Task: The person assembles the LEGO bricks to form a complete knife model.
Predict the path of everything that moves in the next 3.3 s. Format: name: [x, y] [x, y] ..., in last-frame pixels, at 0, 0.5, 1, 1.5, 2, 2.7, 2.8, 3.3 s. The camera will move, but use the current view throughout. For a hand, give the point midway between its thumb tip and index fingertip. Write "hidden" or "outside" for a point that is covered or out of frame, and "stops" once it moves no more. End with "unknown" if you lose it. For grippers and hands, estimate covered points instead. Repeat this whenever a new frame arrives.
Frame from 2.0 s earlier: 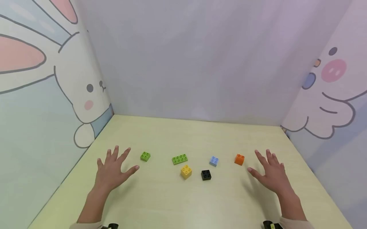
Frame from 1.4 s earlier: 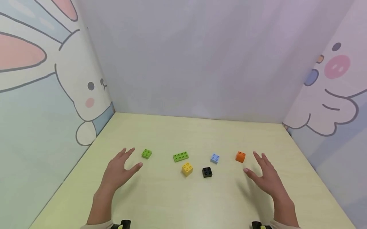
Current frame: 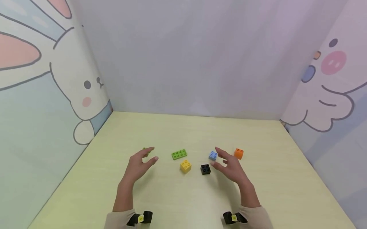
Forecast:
left hand: [154, 155] [162, 156] [168, 156] [171, 157] [173, 157] stops
right hand: [214, 157] [202, 161] [191, 164] [186, 166] [184, 168] [187, 168] stops

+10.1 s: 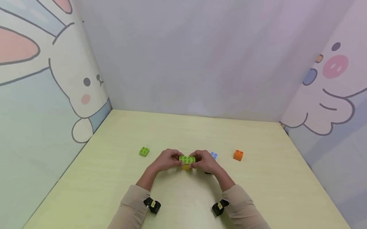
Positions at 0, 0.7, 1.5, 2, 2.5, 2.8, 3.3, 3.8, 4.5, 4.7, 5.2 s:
right hand: [189, 164] [188, 164] [189, 164] [188, 163] [193, 161] [199, 162] [209, 164] [213, 168] [212, 172] [212, 172] [214, 168]

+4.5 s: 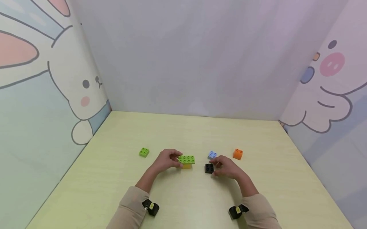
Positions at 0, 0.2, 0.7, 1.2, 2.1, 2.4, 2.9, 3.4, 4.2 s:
black square brick: [209, 169] [209, 168] [211, 165] [203, 159] [189, 156] stops
right hand: [212, 171] [212, 171] [214, 167] [205, 161] [190, 157] [189, 159] stops

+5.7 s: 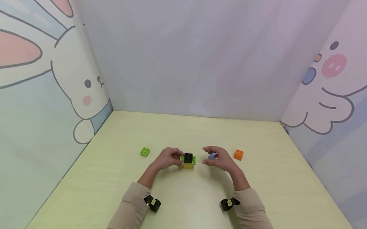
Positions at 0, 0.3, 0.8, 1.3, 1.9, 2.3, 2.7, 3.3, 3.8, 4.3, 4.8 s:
light blue square brick: [213, 156] [213, 156] [213, 156] [213, 155] [213, 156] [215, 153] [209, 153] [204, 152] [199, 151] [194, 152] [190, 154]
right hand: [204, 157] [209, 155] [215, 154] [215, 157] [216, 158] [217, 156] [211, 156] [205, 154] [200, 153] [194, 153] [191, 156]

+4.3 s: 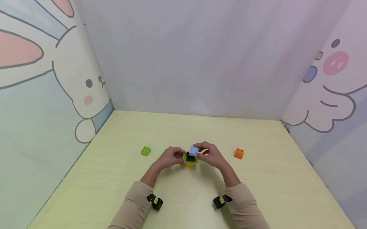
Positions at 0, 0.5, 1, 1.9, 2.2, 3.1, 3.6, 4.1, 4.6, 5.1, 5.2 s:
right hand: [194, 152] [192, 154] [192, 155] [191, 154] [191, 155] [191, 155] [192, 155] [195, 159] stops

